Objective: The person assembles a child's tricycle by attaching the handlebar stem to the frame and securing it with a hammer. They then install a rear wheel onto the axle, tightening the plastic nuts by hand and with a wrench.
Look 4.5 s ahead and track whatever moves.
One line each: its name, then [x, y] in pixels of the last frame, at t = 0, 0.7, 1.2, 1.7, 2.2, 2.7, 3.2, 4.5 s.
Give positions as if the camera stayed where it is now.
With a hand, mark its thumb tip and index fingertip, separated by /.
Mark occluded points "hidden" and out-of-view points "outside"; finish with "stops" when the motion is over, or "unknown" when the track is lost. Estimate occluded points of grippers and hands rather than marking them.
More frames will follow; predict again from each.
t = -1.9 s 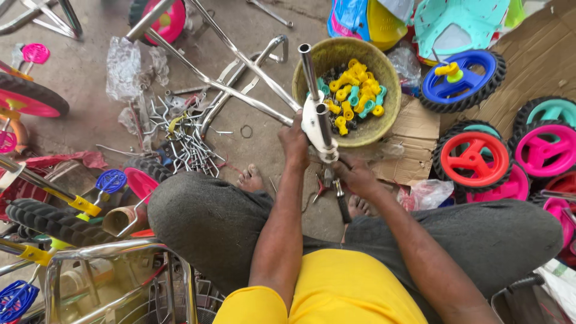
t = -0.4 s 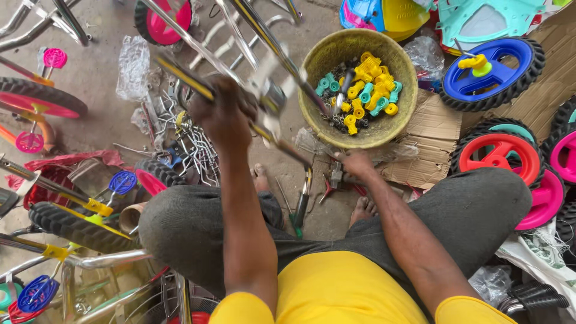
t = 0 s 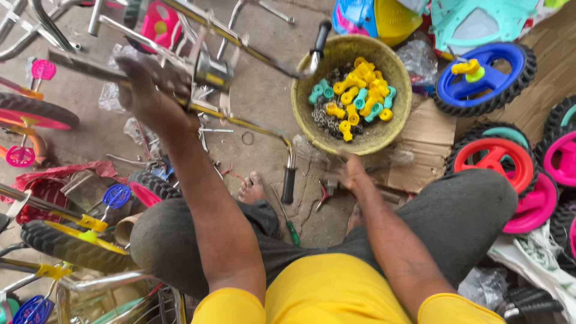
chrome tricycle frame with fork and handlebar: [205, 65] [278, 107] [241, 108] [223, 123] [256, 113] [260, 117] stops
olive bowl of small parts: [352, 95] [379, 85] [383, 96] stops
left hand: [128, 58]/[159, 79] [269, 109]/[270, 113] [226, 103]/[229, 106] [197, 121]/[196, 122] [234, 121]/[235, 120] [282, 113]/[275, 100] [327, 135]/[331, 129] [309, 143]/[318, 135]
right hand: [340, 151]/[339, 156] [393, 128]/[391, 131] [307, 135]/[315, 111] [275, 157]/[284, 158] [297, 169]/[290, 153] [379, 104]/[379, 94] [377, 121]/[372, 117] [389, 130]/[384, 127]

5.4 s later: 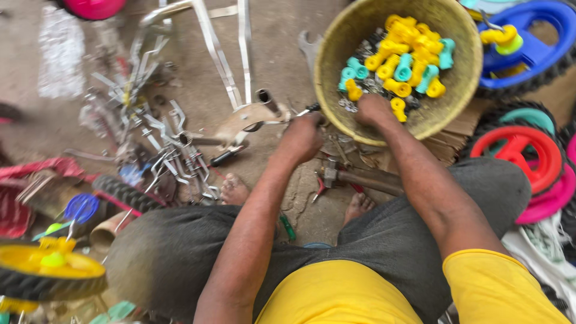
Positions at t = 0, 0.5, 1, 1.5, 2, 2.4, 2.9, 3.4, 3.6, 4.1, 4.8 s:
left hand: [318, 127]/[324, 119] [289, 158]/[288, 153] [243, 138]/[243, 134] [238, 139]/[213, 133] [250, 120]/[244, 110] [246, 118]/[234, 111] [244, 114]/[238, 107] [244, 118]/[237, 113] [238, 118]/[231, 116] [254, 136]/[235, 121] [252, 133]/[241, 118]
right hand: [361, 115]/[364, 109] [348, 107]/[354, 99] [255, 128]/[255, 121] [263, 118]/[260, 108] [261, 109]/[255, 106] [256, 101]/[248, 92] [261, 123]/[244, 103] [262, 124]/[251, 104] [261, 125]/[249, 103] [255, 126]/[246, 104] [257, 120]/[248, 104]

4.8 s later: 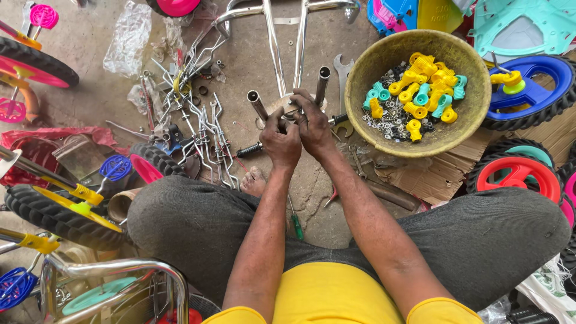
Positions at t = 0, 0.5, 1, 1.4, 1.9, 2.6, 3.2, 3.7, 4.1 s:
chrome tricycle frame with fork and handlebar: [288, 95] [284, 94] [291, 96] [288, 94] [289, 97] [288, 93] [278, 85] stops
left hand: [289, 124]/[282, 108] [303, 126]/[306, 123] [293, 129]/[284, 113] [291, 119]/[278, 100] [305, 119]/[286, 100] [298, 119]/[274, 98] [302, 117]/[286, 87] [187, 131]/[185, 126] [432, 72]/[429, 53]
right hand: [296, 112]/[292, 96] [295, 115]/[289, 100] [296, 109]/[297, 96] [294, 114]/[294, 98] [297, 110]/[295, 97] [291, 117]/[295, 100] [291, 104]/[290, 106] [281, 102]/[279, 102] [407, 93]/[416, 85]

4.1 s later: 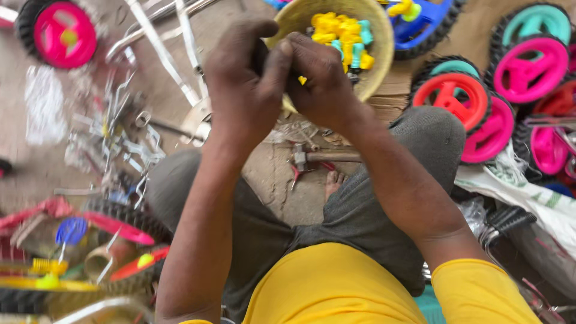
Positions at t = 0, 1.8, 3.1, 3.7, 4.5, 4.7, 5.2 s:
chrome tricycle frame with fork and handlebar: [196, 106] [196, 106] [202, 141] [207, 144] [206, 147] [204, 146] [201, 150]
blue wheel with black tyre and crank axle: [423, 20] hidden [151, 89] [143, 97] [156, 93] [156, 92] [154, 97]
left hand: [277, 46]/[266, 31] [194, 110]/[186, 94] [127, 147]/[119, 132] [131, 150]/[119, 138] [137, 148]/[121, 133] [140, 148]/[120, 134] [141, 152]/[118, 136]

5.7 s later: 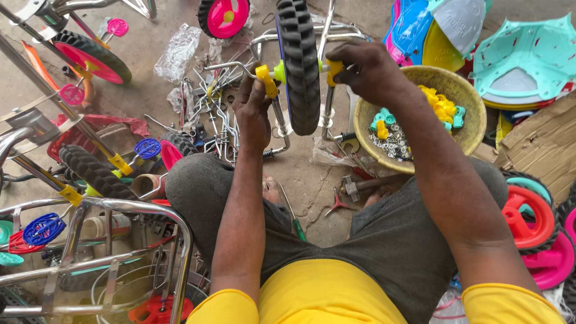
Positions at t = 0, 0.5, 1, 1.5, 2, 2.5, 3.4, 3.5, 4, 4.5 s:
blue wheel with black tyre and crank axle: [298, 67] [303, 65] [303, 67] [304, 71] [312, 73] [307, 69] [298, 69] [300, 73] [305, 73] [305, 75]
left hand: [259, 84]/[258, 66] [264, 77]/[266, 62] [266, 82]/[264, 65] [266, 76]/[269, 65] [277, 81]/[275, 66] [268, 83]/[253, 71] [280, 96]/[276, 58] [274, 98]/[269, 58] [276, 94]/[271, 72] [278, 96]/[274, 71]
right hand: [334, 77]/[329, 55] [320, 76]/[317, 55] [323, 74]/[322, 65] [327, 76]/[316, 57] [321, 81]/[318, 61] [333, 84]/[326, 50] [329, 78]/[326, 51] [330, 79]/[326, 52] [332, 79]/[326, 55] [334, 83]/[325, 57]

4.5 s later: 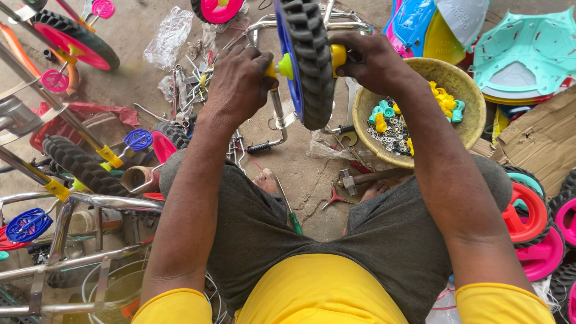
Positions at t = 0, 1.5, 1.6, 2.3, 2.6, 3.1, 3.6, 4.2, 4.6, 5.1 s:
chrome tricycle frame with fork and handlebar: [290, 119] [287, 121] [287, 119] [323, 73] [317, 88] [300, 84] [289, 114] stops
blue wheel with black tyre and crank axle: [304, 61] [309, 61] [310, 61] [302, 53] [292, 63] [302, 65] [304, 55] [305, 59] [304, 59] [309, 70]
left hand: [276, 84]/[271, 57] [270, 77]/[268, 61] [271, 80]/[267, 64] [263, 71]/[266, 56] [262, 67]/[267, 62] [272, 71]/[278, 77] [247, 65]/[258, 53] [265, 61]/[275, 62] [266, 57]/[280, 62] [272, 57]/[282, 64]
right hand: [335, 70]/[326, 42] [334, 76]/[330, 48] [336, 75]/[331, 50] [336, 70]/[331, 48] [336, 76]/[329, 56] [331, 88]/[327, 65] [341, 73]/[346, 37] outside [334, 51]/[331, 42] [336, 65]/[347, 50]

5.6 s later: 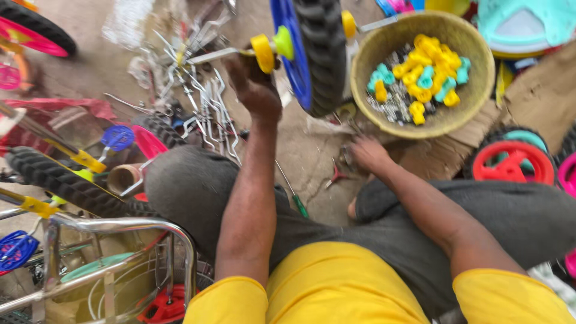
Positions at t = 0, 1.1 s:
blue wheel with black tyre and crank axle: [309, 47] [327, 32]
hammer: [356, 157] [313, 60]
left hand: [223, 60]/[253, 44] [257, 32]/[282, 49]
right hand: [353, 157]/[351, 150] [324, 140]/[331, 75]

